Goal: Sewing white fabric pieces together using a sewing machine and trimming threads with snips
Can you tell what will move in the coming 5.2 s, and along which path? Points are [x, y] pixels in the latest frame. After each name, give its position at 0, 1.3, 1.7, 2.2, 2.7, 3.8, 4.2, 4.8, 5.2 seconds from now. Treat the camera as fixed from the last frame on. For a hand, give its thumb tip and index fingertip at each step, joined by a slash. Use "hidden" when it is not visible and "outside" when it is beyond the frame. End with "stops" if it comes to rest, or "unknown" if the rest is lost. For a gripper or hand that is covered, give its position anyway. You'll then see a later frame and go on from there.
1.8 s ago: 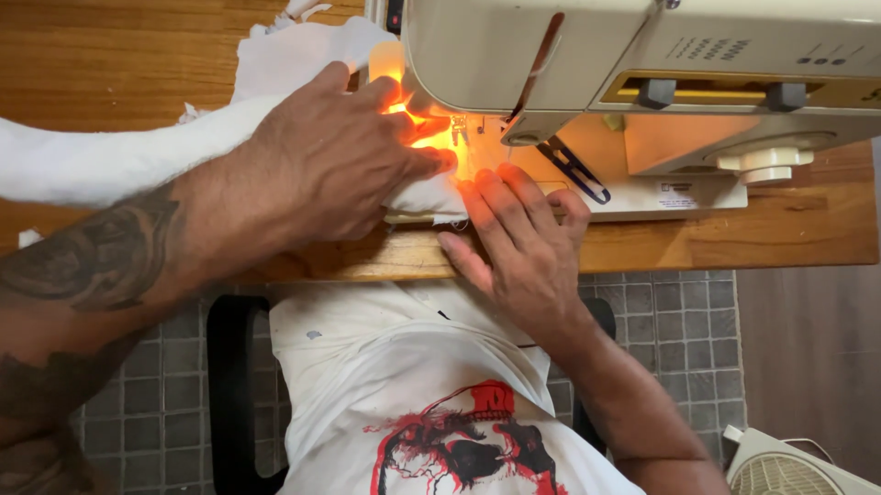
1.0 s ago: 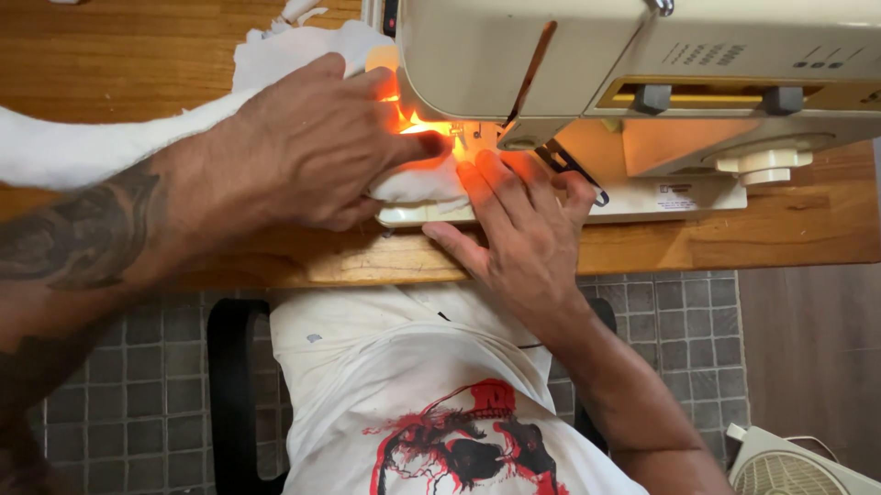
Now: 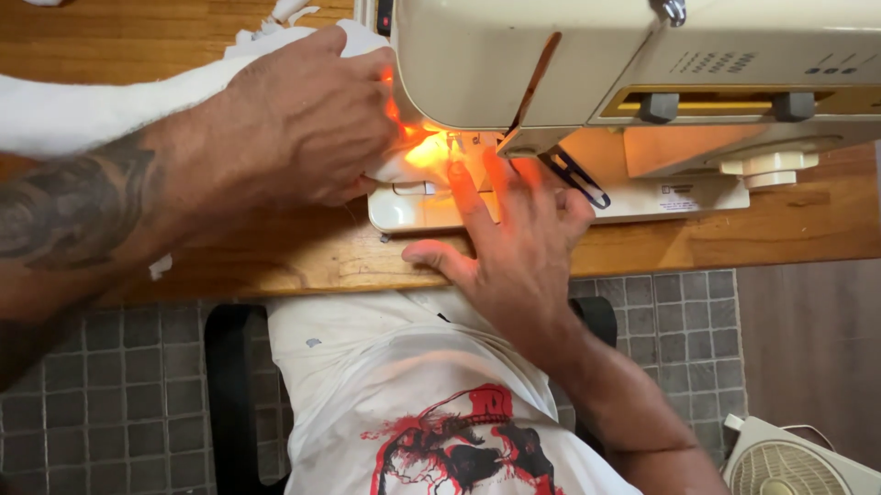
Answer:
long stuffed white fabric tube: [124, 110] [120, 114] [124, 107] [129, 126] [104, 196] [177, 207] [196, 260] [252, 169] [197, 183]
dark blue thread snips: [575, 176] [575, 176] [575, 176] [575, 176] [575, 176] [412, 158] [423, 173] [515, 174] [505, 215]
left hand: [376, 176]/[341, 155] [411, 161]/[353, 122] [416, 150]/[348, 105] [418, 138]/[356, 84] [372, 114]/[392, 57] [343, 157]/[326, 101] [314, 136]/[316, 71] [225, 214]/[222, 154] [149, 184]/[226, 160]
right hand: [400, 258]/[456, 174] [420, 215]/[490, 149] [509, 172]/[530, 148] [565, 115]/[565, 82] [557, 95]/[587, 96] [414, 171]/[443, 133] [436, 181]/[456, 153] [517, 176]/[534, 145] [338, 276]/[337, 209]

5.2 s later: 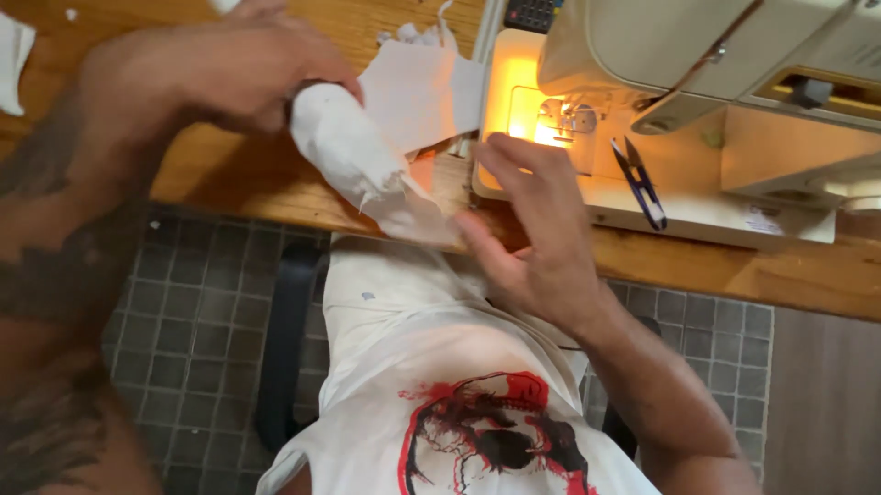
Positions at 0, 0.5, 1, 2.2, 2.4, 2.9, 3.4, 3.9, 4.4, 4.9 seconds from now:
long stuffed white fabric tube: [330, 124] [361, 78] [380, 89] [408, 81] [411, 83] [405, 77] [416, 74] [423, 87] [424, 92] [426, 99]
left hand: [293, 116]/[359, 109] [361, 136]/[343, 133] [407, 191]/[404, 184] [442, 183]/[439, 166] [445, 190]/[442, 180] [443, 184]/[448, 173] [440, 177]/[444, 173] [445, 191]/[450, 195] [453, 181]/[450, 181] [474, 197]/[468, 194]
right hand: [457, 219]/[478, 156] [454, 171]/[455, 159] [479, 167]/[486, 154] [507, 182]/[511, 164] [507, 185]/[512, 173] [503, 191]/[514, 183] [474, 207]/[494, 175] [488, 205]/[484, 193] [488, 204]/[496, 200] [501, 190]/[488, 197]

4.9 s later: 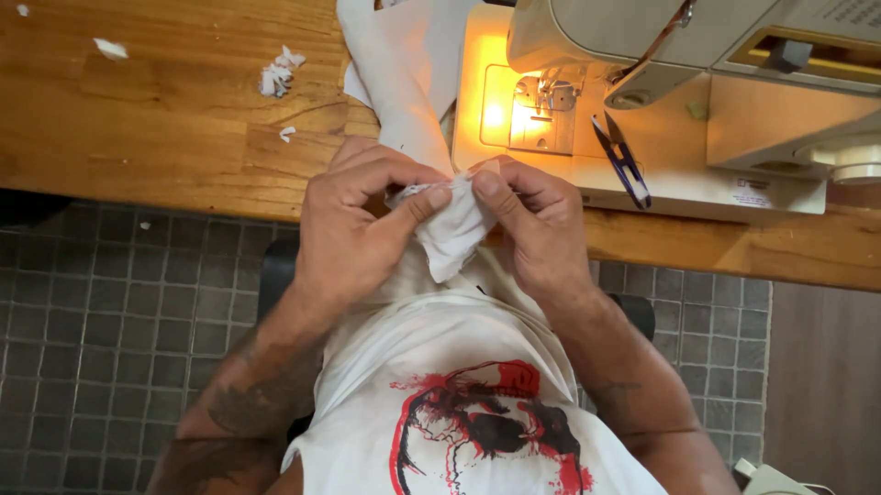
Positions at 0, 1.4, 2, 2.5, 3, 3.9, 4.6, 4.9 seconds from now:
dark blue thread snips: [622, 162] [617, 166] [491, 211] [486, 206] [501, 206] [536, 175] [521, 178] [604, 198]
left hand: [450, 189]/[444, 186] [444, 169]/[439, 171] [446, 167]/[443, 174] [449, 170]/[445, 175] [445, 170]/[441, 174] [436, 163]/[438, 159] [448, 204]/[430, 176] [426, 189]/[414, 176]
right hand: [479, 180]/[468, 188] [626, 178]/[613, 186] [485, 225]/[502, 189] [480, 220]/[496, 185] [495, 215]/[507, 179] [494, 180]/[504, 159] [478, 194]/[486, 186] [582, 189]/[606, 170]

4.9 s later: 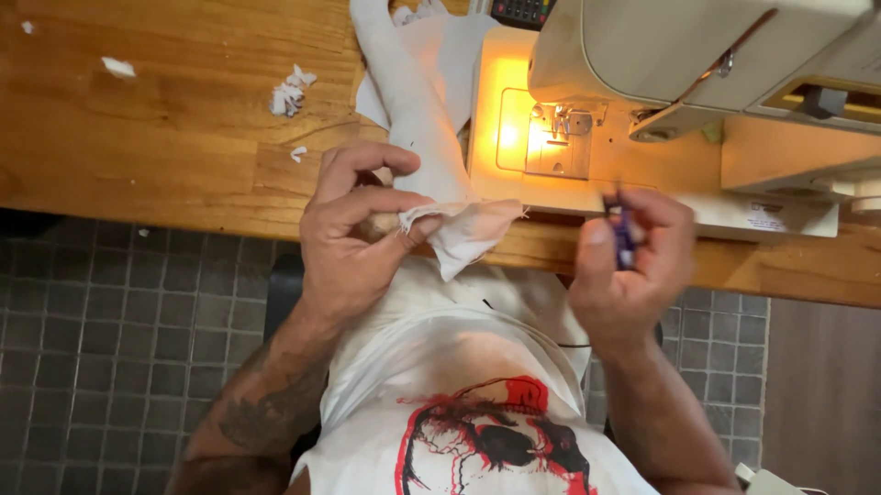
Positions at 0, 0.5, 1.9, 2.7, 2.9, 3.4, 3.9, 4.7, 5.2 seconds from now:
long stuffed white fabric tube: [413, 110] [381, 94] [289, 53] [373, 326] [365, 334] [337, 346] [312, 349] [296, 339] [298, 330]
dark blue thread snips: [621, 227] [672, 161] [698, 162] stops
left hand: [441, 214]/[429, 202] [417, 200]/[410, 191] [431, 195]/[439, 160] [499, 226]/[535, 150] [516, 257]/[569, 193] [516, 261]/[522, 253] [506, 227]/[507, 221] [513, 160]/[511, 187] [497, 173]/[507, 173]
right hand: [596, 214]/[621, 195] [675, 167]/[688, 147] [438, 206]/[432, 196] [544, 241]/[514, 238] [536, 239]/[513, 258] [538, 257]/[526, 280] [515, 257]/[536, 208] [515, 235]/[524, 232] [528, 223]/[534, 209]

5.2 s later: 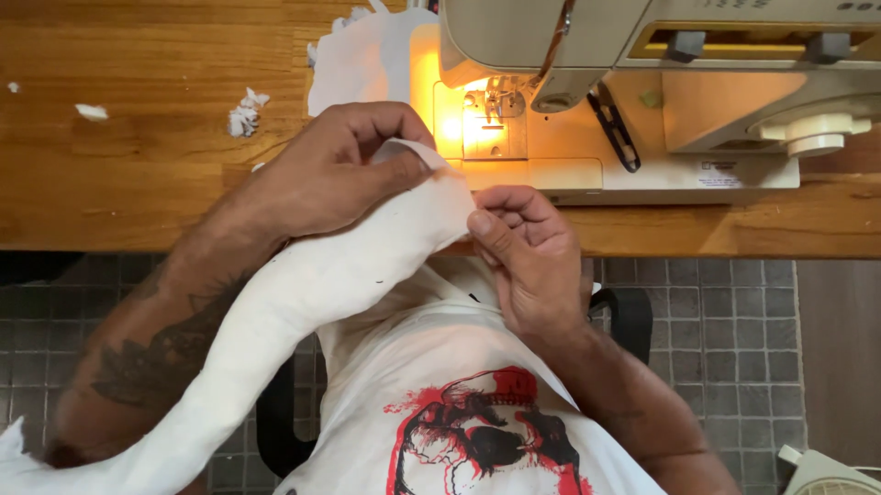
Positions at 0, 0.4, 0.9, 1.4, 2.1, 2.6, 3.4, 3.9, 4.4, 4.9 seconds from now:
long stuffed white fabric tube: [252, 337] [256, 330] [252, 321] [280, 250] [285, 232] [327, 241] [296, 210] [340, 254] [331, 4] [289, 1]
left hand: [426, 168]/[437, 167] [426, 159]/[437, 159] [429, 170]/[441, 169] [450, 92]/[419, 101] [486, 72]/outside [361, 209]/[393, 124] [404, 127]/[415, 111] [412, 144]/[419, 116] [402, 159]/[430, 91] [452, 137]/[439, 75]
right hand: [474, 213]/[482, 199] [472, 221]/[465, 211] [464, 203]/[464, 216] [471, 151]/[482, 175] [467, 157]/[464, 132] [471, 159]/[474, 157] [494, 160]/[498, 195] [496, 151]/[506, 173] [492, 139]/[498, 122] [483, 138]/[530, 131]

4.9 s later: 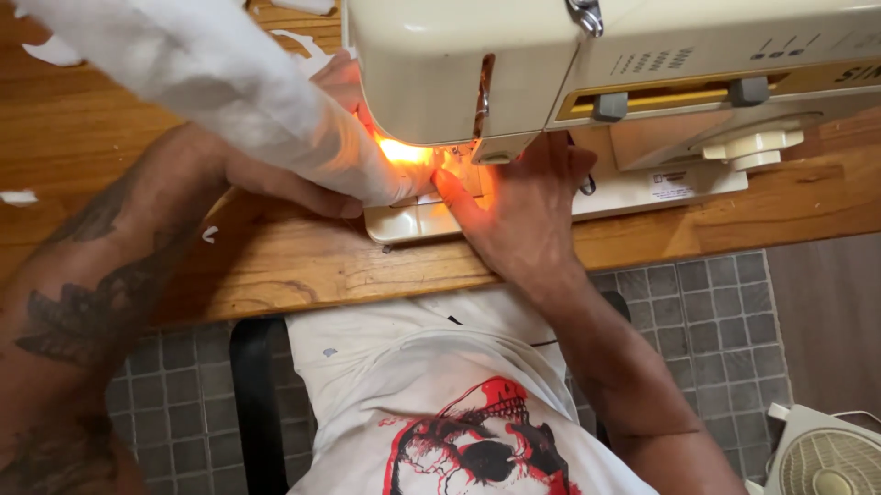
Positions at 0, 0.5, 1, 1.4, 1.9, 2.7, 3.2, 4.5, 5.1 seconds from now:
long stuffed white fabric tube: [213, 76] [166, 205] [171, 227] [155, 198] [167, 167] [163, 194] [168, 171] [333, 82] [336, 81]
left hand: [406, 191]/[385, 125] [389, 202]/[367, 158] [365, 202]/[363, 181] [423, 188]/[384, 173] [410, 205]/[380, 141] [345, 174]/[368, 154] [342, 172]/[338, 152] [348, 180]/[354, 143] [348, 181]/[361, 143]
right hand: [440, 179]/[487, 165] [444, 193]/[445, 183] [485, 177]/[519, 217] [546, 151]/[536, 118] [565, 148]/[542, 112] [421, 244]/[449, 207] [422, 255]/[455, 206] [403, 258]/[458, 185] [556, 146]/[542, 142]

